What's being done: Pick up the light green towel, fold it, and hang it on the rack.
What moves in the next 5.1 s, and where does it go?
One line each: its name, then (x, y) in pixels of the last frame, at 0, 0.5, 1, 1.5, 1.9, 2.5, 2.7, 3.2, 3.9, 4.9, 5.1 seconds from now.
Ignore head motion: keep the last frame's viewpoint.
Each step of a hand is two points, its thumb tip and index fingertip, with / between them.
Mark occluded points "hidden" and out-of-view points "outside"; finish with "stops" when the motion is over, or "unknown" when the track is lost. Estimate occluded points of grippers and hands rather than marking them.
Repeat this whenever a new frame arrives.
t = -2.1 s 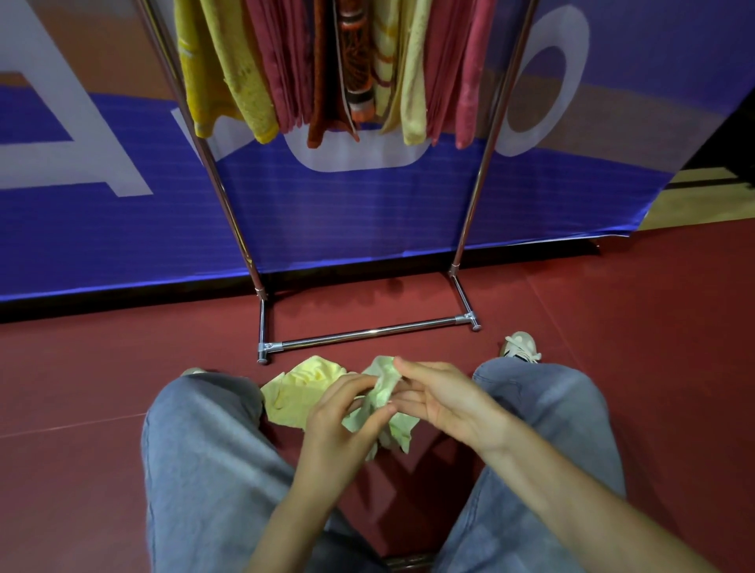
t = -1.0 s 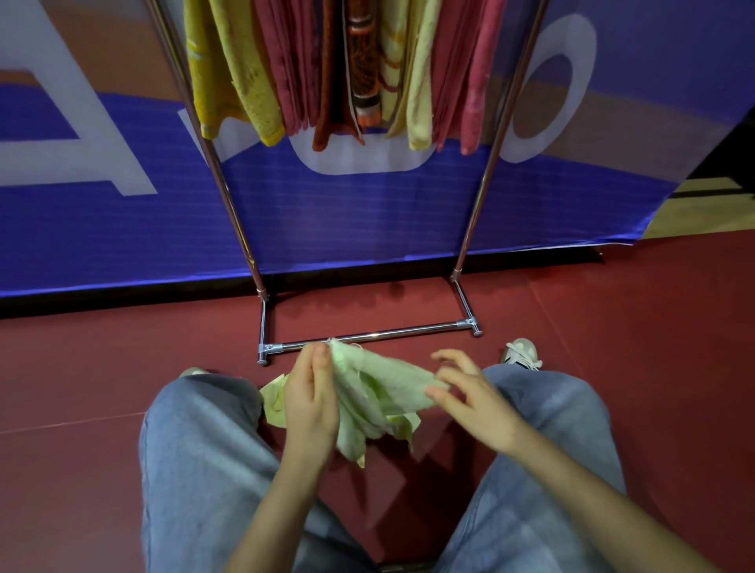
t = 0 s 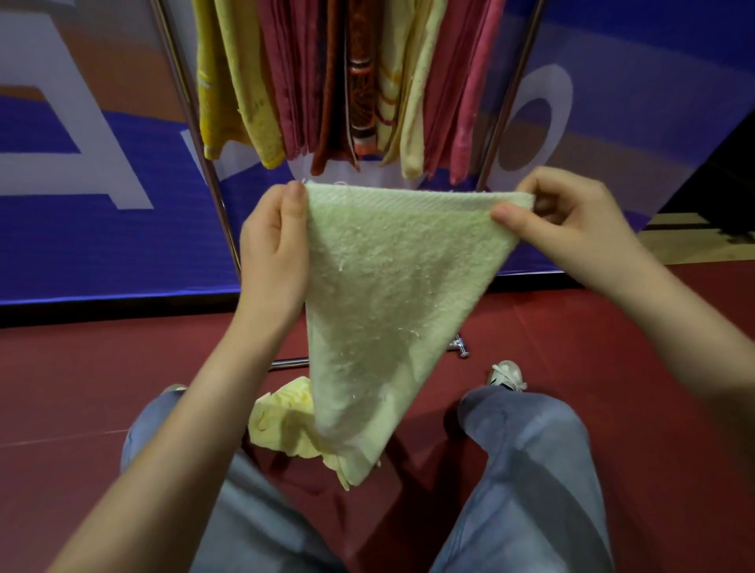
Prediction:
light green towel: (389, 295) (391, 307) (398, 376) (387, 408) (387, 414) (395, 413) (401, 399) (433, 313) (427, 369) (402, 369) (388, 364)
left hand: (293, 181)/(312, 221) (284, 190)/(300, 233) (330, 302)/(340, 331) (386, 342)/(390, 344) (393, 363)/(392, 349) (401, 362)/(400, 362) (396, 320)/(399, 319) (409, 177)/(407, 195) (439, 245)/(432, 234) (441, 244)/(409, 258) (425, 217)/(398, 234)
right hand: (488, 207)/(516, 218) (502, 177)/(526, 181) (461, 294)/(475, 300) (414, 310)/(394, 331) (442, 305)/(382, 346) (425, 329)/(412, 353) (428, 327)/(446, 321) (474, 168)/(507, 114) (456, 249)/(496, 225) (407, 360)/(406, 349) (406, 406)/(398, 401)

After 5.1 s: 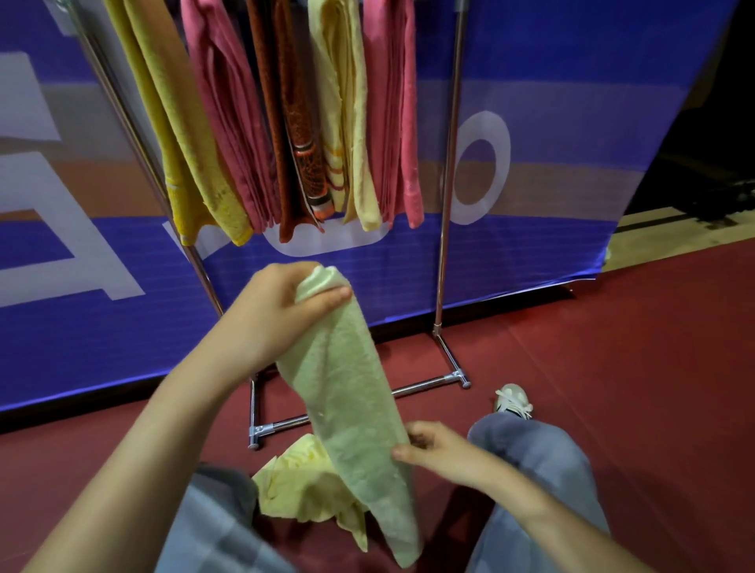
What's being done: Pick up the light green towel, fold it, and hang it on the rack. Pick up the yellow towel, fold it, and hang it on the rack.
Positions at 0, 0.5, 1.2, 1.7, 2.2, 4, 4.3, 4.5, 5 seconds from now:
light green towel: (354, 413) (377, 435) (381, 454) (386, 436) (415, 388) (449, 73) (443, 90) (444, 85) (428, 118)
left hand: (350, 281)/(334, 297) (343, 381)/(333, 372) (386, 366)/(374, 392) (356, 342)/(373, 361) (421, 288)/(444, 309) outside outside (443, 0)/(444, 32) (358, 245)/(377, 252)
right hand: (388, 451)/(382, 447) (383, 403)/(392, 416) (385, 391)/(393, 421) (366, 348)/(358, 370) (415, 286)/(390, 307) outside outside (474, 10)/(466, 6) (399, 267)/(388, 268)

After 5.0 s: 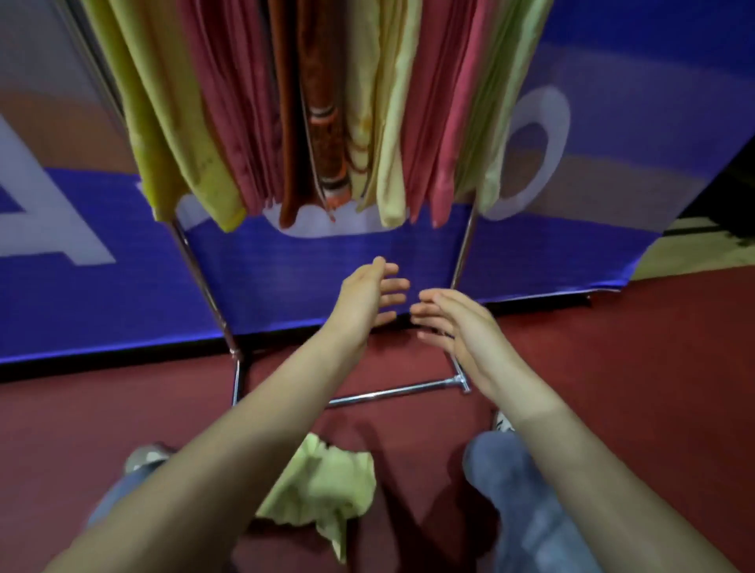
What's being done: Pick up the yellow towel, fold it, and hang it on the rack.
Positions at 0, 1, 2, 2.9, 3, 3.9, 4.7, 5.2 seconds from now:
pale yellow towel: (321, 487) (321, 487) (305, 480) (301, 488) (293, 500) (325, 568) outside (314, 518)
left hand: (378, 262)/(401, 273) (317, 468)/(315, 492) (343, 526)/(342, 540) (309, 469)/(314, 436) (305, 476)/(317, 434) (344, 530)/(349, 471) (328, 477)/(327, 512) (227, 390)/(239, 419)
right hand: (429, 299)/(416, 301) (380, 454)/(373, 456) (394, 452)/(389, 457) (330, 446)/(315, 438) (321, 448)/(303, 438) (330, 505)/(332, 491) (331, 503)/(323, 527) (383, 537)/(405, 562)

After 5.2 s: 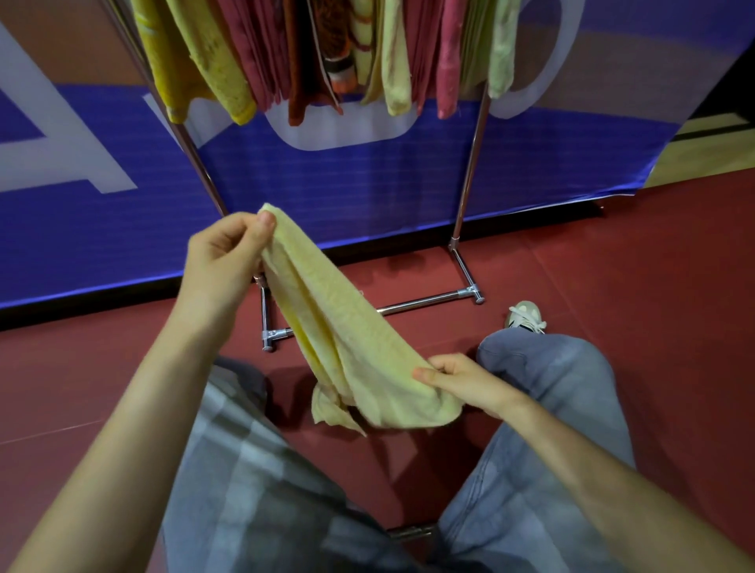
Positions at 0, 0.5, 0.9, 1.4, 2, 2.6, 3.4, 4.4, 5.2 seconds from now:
pale yellow towel: (354, 343) (391, 362) (412, 353) (400, 338) (393, 365) (381, 369) (405, 219) (385, 319) (408, 363)
left hand: (273, 209)/(286, 237) (340, 300)/(345, 318) (415, 346)/(419, 338) (416, 355)/(404, 321) (384, 332)/(396, 333) (368, 318)/(377, 329) (222, 97)/(246, 139) (289, 226)/(304, 248) (392, 297)/(406, 299)
right hand: (411, 370)/(431, 382) (425, 309)/(424, 328) (417, 303)/(411, 308) (413, 294)/(413, 298) (417, 306)/(414, 317) (404, 360)/(414, 371) (569, 8)/(596, 11) (498, 185)/(511, 193) (422, 275)/(438, 281)

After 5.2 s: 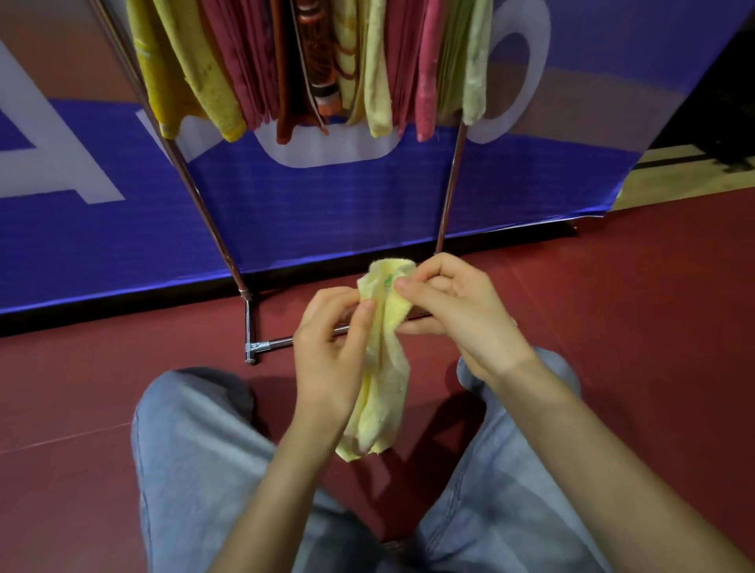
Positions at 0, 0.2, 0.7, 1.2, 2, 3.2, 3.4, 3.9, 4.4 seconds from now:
pale yellow towel: (381, 360) (378, 367) (366, 369) (354, 191) (389, 309) (383, 366) (411, 389) (383, 349) (438, 358)
left hand: (368, 300)/(380, 301) (372, 303)/(386, 304) (364, 305)/(371, 310) outside/(286, 34) (349, 171)/(354, 161) (343, 288)/(335, 292) (403, 324)/(406, 335) (382, 230)/(386, 267) (422, 238)/(456, 276)
right hand: (395, 279)/(409, 285) (389, 278)/(385, 292) (389, 313)/(383, 308) (377, 9)/outside (412, 225)/(410, 226) (404, 349)/(411, 365) (400, 339)/(390, 350) (424, 374)/(418, 376) (470, 262)/(416, 273)

